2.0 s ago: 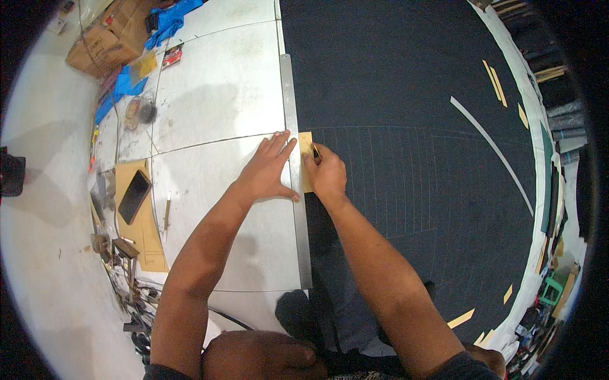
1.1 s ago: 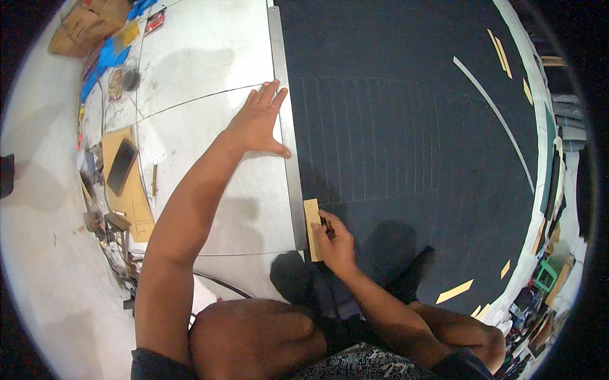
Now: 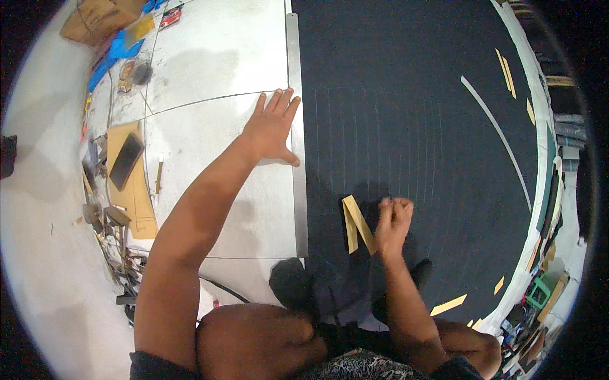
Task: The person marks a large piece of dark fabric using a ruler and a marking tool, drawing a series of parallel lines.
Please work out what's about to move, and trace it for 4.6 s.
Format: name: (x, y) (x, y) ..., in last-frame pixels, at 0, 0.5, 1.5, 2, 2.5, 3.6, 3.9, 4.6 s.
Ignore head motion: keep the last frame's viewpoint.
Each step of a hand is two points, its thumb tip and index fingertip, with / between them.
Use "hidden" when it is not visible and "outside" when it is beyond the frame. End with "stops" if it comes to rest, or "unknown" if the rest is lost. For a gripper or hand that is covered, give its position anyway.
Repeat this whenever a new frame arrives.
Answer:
steel ruler: (298, 136) (298, 136) (298, 136) (298, 136) (298, 136) (298, 136) (298, 136) (232, 135)
thin gold marking pen: (390, 199) (320, 87) (321, 216) (320, 215) (314, 137) (393, 223) (420, 221) (281, 179)
right hand: (380, 201)/(383, 196) (315, 87)/(317, 84) (321, 221)/(317, 213) (318, 219)/(317, 211) (311, 144)/(311, 137) (395, 227)/(392, 220) (418, 223)/(423, 222) (264, 199)/(290, 179)

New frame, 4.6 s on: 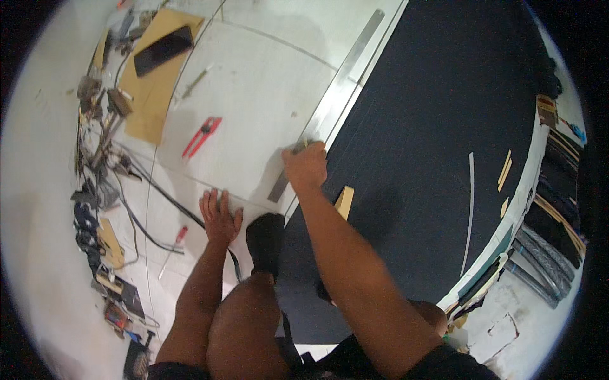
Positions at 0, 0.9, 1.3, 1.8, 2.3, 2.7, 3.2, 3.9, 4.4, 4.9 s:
steel ruler: (330, 103) (380, 271) (406, 320) (370, 344) (357, 337) (340, 339) (344, 344) (315, 345) (333, 297) (383, 262)
left hand: (240, 208)/(224, 190) outside outside outside outside outside outside/(193, 371) (190, 379)/(185, 370) (226, 327)/(221, 319) (340, 185)/(326, 181)
right hand: (284, 153)/(312, 147) (392, 326)/(389, 314) (380, 368)/(383, 365) outside (344, 374)/(351, 371) (344, 373)/(352, 367) outside/(329, 378) (290, 379)/(297, 377) (311, 347)/(318, 344) (343, 301)/(350, 302)

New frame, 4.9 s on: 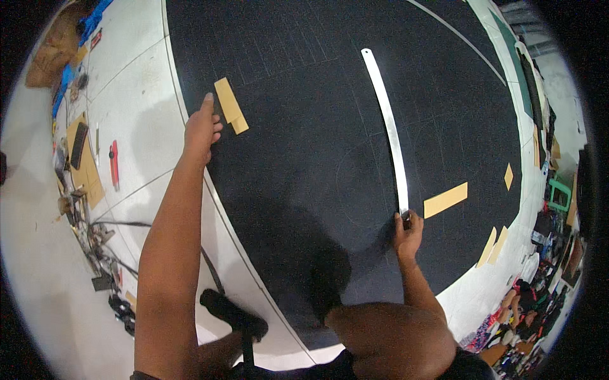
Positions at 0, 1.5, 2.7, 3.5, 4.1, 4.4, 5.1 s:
steel ruler: (392, 131) (382, 144) stops
long yellow cardboard strip: (231, 105) (291, 128) (296, 125) stops
thin gold marking pen: hidden (317, 182) (346, 184) (341, 179) stops
left hand: (209, 95)/(216, 111) (298, 148)/(283, 116) (302, 151)/(284, 95) (302, 150)/(284, 96) (301, 144)/(285, 96) stops
right hand: (397, 215)/(408, 210) (316, 187)/(316, 167) (340, 184)/(345, 180) (326, 182)/(338, 175) stops

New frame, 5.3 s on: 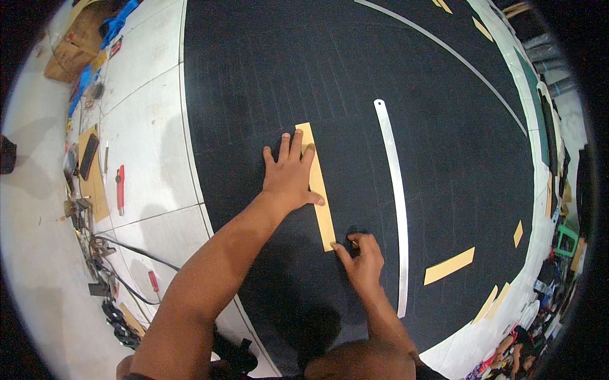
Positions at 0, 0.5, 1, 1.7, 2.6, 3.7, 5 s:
long yellow cardboard strip: (317, 186) (317, 185) (318, 185) (320, 186) (319, 185) (271, 194) (232, 206)
thin gold marking pen: (354, 243) (354, 242) (354, 242) (355, 237) (339, 249) (355, 244) (253, 240)
left hand: (318, 204)/(308, 145) (317, 205)/(308, 144) (316, 215)/(308, 144) (320, 216)/(312, 152) (320, 222)/(311, 151) (276, 233)/(262, 163) (232, 225)/(216, 167)
right hand: (337, 246)/(352, 240) (336, 245)/(352, 238) (337, 245)/(352, 236) (337, 242)/(351, 235) (340, 252)/(339, 247) (360, 248)/(355, 239) (254, 260)/(250, 250)

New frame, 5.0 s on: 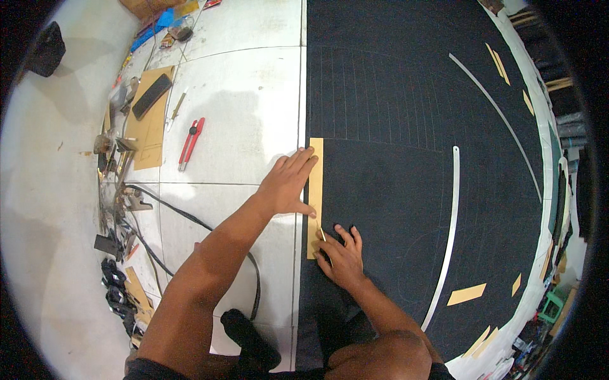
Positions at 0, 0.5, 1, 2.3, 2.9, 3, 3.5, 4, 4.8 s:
steel ruler: (451, 241) (451, 241) (451, 241) (451, 241) (451, 241) (451, 241) (451, 241) (445, 232) (389, 264)
long yellow cardboard strip: (315, 198) (316, 197) (316, 196) (314, 196) (314, 196) (314, 196) (312, 176) (311, 168) (311, 168)
thin gold marking pen: (324, 236) (324, 234) (325, 234) (322, 257) (321, 260) (325, 259) (426, 258) (444, 264) (411, 267)
right hand: (318, 255)/(319, 244) (318, 256)/(320, 243) (320, 254)/(321, 243) (317, 261)/(317, 254) (317, 264)/(317, 256) (318, 263)/(317, 256) (433, 255)/(432, 242) (436, 264)/(443, 264) (402, 270)/(406, 254)

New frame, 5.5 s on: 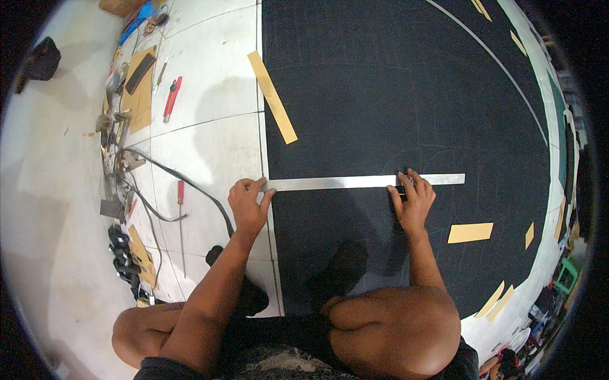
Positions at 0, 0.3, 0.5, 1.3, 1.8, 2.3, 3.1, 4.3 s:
thin gold marking pen: (402, 195) (398, 195) (401, 195) (401, 192) (348, 176) (291, 183) (356, 182) (310, 184)
left hand: (273, 192)/(263, 181) (269, 193)/(259, 181) (271, 194)/(260, 181) (310, 220)/(301, 190) (313, 223)/(303, 188) (317, 226)/(308, 193) (315, 228)/(302, 189) (316, 229)/(303, 191)
right hand: (391, 188)/(401, 175) (388, 189)/(398, 175) (390, 190)/(400, 176) (390, 190)/(400, 176) (348, 170)/(338, 171) (284, 185)/(281, 180) (352, 182)/(352, 177) (305, 191)/(308, 184)

